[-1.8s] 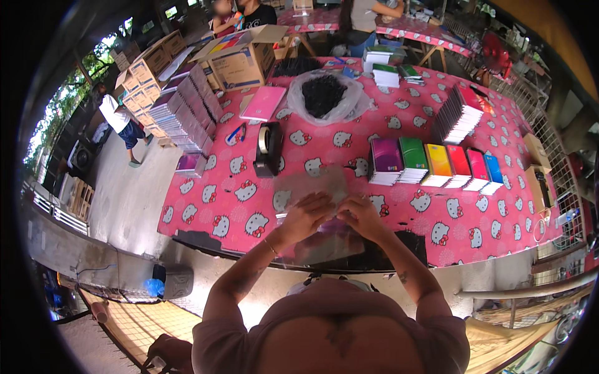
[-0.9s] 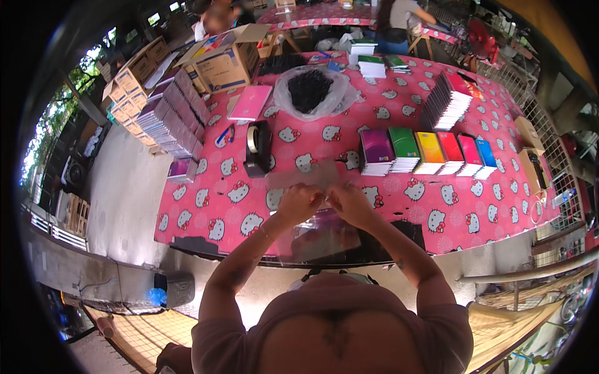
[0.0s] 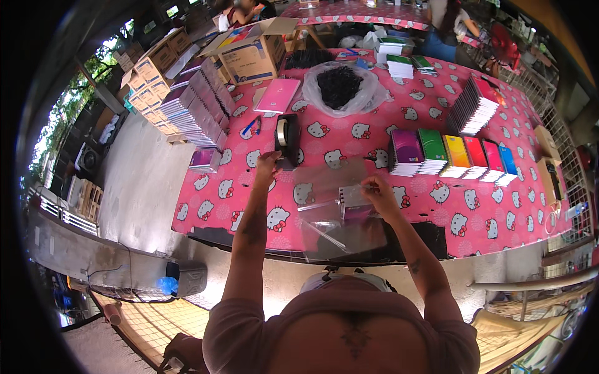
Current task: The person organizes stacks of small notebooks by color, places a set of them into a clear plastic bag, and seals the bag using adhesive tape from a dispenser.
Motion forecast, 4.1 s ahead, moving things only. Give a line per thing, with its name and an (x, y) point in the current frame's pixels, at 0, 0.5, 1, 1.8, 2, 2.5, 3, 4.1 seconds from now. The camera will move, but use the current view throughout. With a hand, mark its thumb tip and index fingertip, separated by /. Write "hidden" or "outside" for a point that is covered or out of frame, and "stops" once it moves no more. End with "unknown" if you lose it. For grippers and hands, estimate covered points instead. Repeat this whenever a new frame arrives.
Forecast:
plastic-wrapped notebook bundle with purple cover: (358, 202) (351, 203) (356, 202) (359, 200) (258, 172) (202, 155) stops
left hand: (279, 152)/(278, 151) (275, 153)/(276, 151) (307, 169)/(306, 167) (346, 212)/(336, 190) (255, 181)/(246, 173) (198, 155)/(201, 154) (227, 141)/(220, 138) (468, 223)/(476, 211)
right hand: (362, 192)/(364, 183) (361, 191)/(361, 185) (362, 192)/(364, 183) (373, 222)/(373, 213) (372, 225)/(372, 216) (371, 229)/(373, 219) (375, 217)/(382, 206) (491, 200)/(493, 190)

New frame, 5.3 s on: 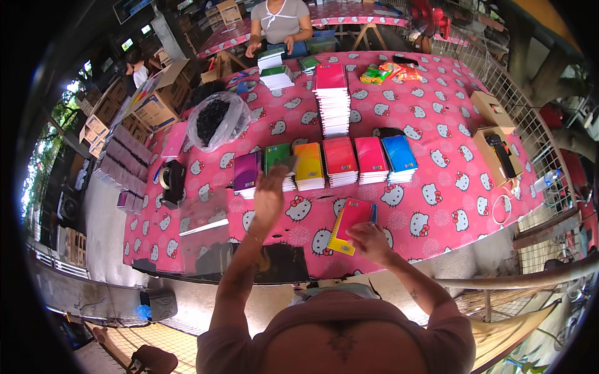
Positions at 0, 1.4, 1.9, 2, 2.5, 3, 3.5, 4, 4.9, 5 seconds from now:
stack of assorted-color spiral notebooks: (354, 225) (353, 228) (353, 228) (353, 228) (353, 228) (342, 225) (272, 253) (270, 246) (250, 244) (220, 240)
purple spiral notebook: (246, 171) (247, 166) (248, 169) (241, 173) (319, 203) (337, 224) hidden hidden hidden hidden
green spiral notebook: hidden (277, 161) (277, 161) (269, 164) (353, 219) hidden hidden hidden hidden hidden
left hand: (282, 188)/(288, 174) (264, 187)/(261, 163) (254, 189)/(251, 169) (246, 189)/(243, 174) (322, 240)/(324, 221) (331, 225)/(332, 220) (273, 261)/(263, 238) (276, 260)/(266, 230) (248, 246)/(234, 230) (213, 233)/(216, 231)
right hand: (355, 237)/(352, 227) (385, 228)/(386, 218) (319, 202)/(316, 187) (296, 186)/(289, 173) (363, 241)/(359, 233) (345, 217)/(348, 212) (295, 237)/(298, 218) (264, 263)/(284, 230) (262, 254)/(275, 230) (239, 242)/(243, 236)

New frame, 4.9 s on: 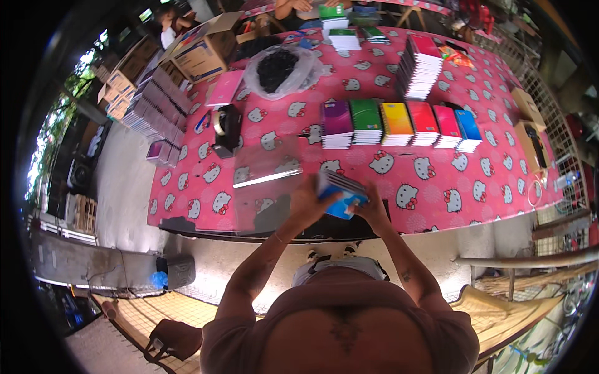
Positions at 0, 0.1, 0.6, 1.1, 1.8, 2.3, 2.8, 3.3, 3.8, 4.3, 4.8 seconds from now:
stack of assorted-color spiral notebooks: (342, 194) (304, 188) (277, 174) stops
clear plastic wrapping sheet: (268, 185) (268, 185) (268, 185) (268, 185) (269, 196) (269, 175) (281, 165) (279, 166) (275, 171) (273, 170) (269, 172)
left hand: (338, 196)/(320, 179) (296, 180)/(291, 180) (273, 166)/(263, 177) (257, 163)/(260, 179) (253, 205)/(255, 199) (249, 153)/(252, 154) (282, 144)/(282, 143) (281, 145)/(281, 138) (271, 155)/(272, 153) (274, 177)/(275, 173) (276, 181)/(275, 167)
right hand: (350, 206)/(360, 182) (323, 192)/(323, 187) (290, 173)/(298, 180) (300, 171)/(303, 180) (298, 210)/(299, 205) (263, 200)/(265, 181) (266, 199)/(264, 181) (265, 199)/(262, 181) (266, 198)/(263, 180) (269, 201)/(266, 182) (288, 186)/(282, 167)

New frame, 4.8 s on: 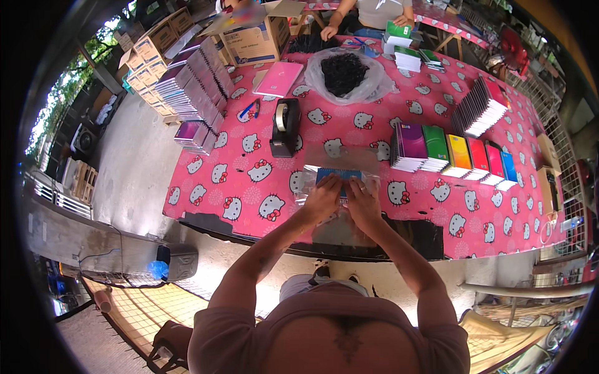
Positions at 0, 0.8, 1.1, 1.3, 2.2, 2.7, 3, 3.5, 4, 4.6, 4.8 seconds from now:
stack of assorted-color spiral notebooks: (339, 182) (337, 186) (335, 184) (335, 185) (335, 185) (334, 187) (338, 189) (334, 192) (337, 193) (333, 193) (345, 187)
left hand: (339, 193)/(341, 179) (270, 151)/(271, 152) (269, 148)/(272, 151) (274, 151)/(273, 156) (335, 192)/(324, 188) (315, 183)/(315, 173) (274, 143)/(269, 138) (269, 153)/(270, 153) (275, 150)/(275, 152) (319, 176)/(327, 166) (328, 174)/(333, 173)
right hand: (348, 201)/(348, 181) (346, 207)/(345, 187) (345, 208)/(345, 187) (346, 206)/(346, 186) (339, 194)/(341, 174) (361, 157)/(353, 160) (354, 191)/(350, 173) (324, 193)/(323, 178) (325, 189)/(328, 173) (324, 193)/(327, 174) (352, 199)/(355, 176)

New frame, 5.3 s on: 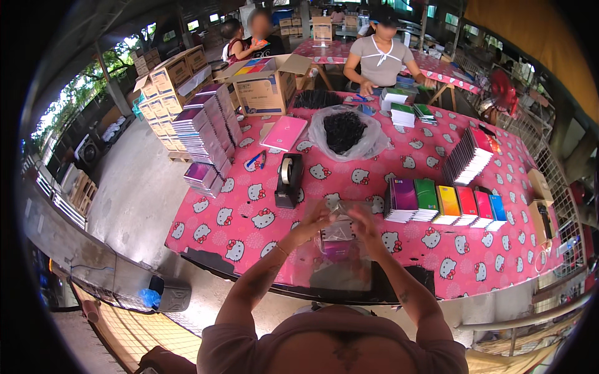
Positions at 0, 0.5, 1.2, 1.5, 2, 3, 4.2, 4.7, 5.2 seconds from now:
clear plastic wrapping sheet: (338, 229) (339, 239) (340, 237) (340, 236) (339, 237) (338, 237) (346, 236) (348, 237) (343, 238)
left hand: (337, 222)/(337, 206) (329, 238)/(336, 224) (337, 224)/(334, 215) (298, 194)/(289, 187) (277, 200)/(277, 200) (333, 224)/(333, 221) (280, 189)/(278, 189) (281, 197)/(279, 195) (333, 233)/(340, 225)
right hand: (346, 234)/(345, 218) (344, 241)/(341, 228) (345, 225)/(348, 211) (342, 231)/(347, 216) (343, 230)/(349, 216) (341, 229)/(348, 216) (339, 241)/(341, 227) (335, 245)/(338, 237) (331, 245)/(334, 234)

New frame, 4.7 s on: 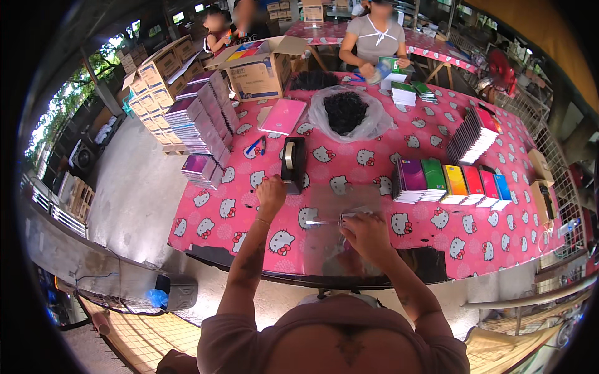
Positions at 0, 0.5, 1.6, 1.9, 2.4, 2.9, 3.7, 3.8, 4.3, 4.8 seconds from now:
left hand: (280, 185)/(278, 183) (340, 220)/(347, 211) (327, 218)/(334, 212) (341, 219)/(348, 212) (350, 219)/(355, 214) (350, 216)/(350, 200) (346, 223)/(348, 219) (349, 222)/(347, 217) (295, 178)/(288, 171) (271, 186)/(270, 189)
right hand: (343, 231)/(346, 224) (340, 232)/(341, 221) (345, 236)/(345, 220) (342, 233)/(343, 218) (360, 250)/(356, 228) (360, 214)/(360, 206) (359, 229)/(359, 217) (358, 226)/(361, 210) (356, 219)/(358, 206) (356, 217)/(360, 208)

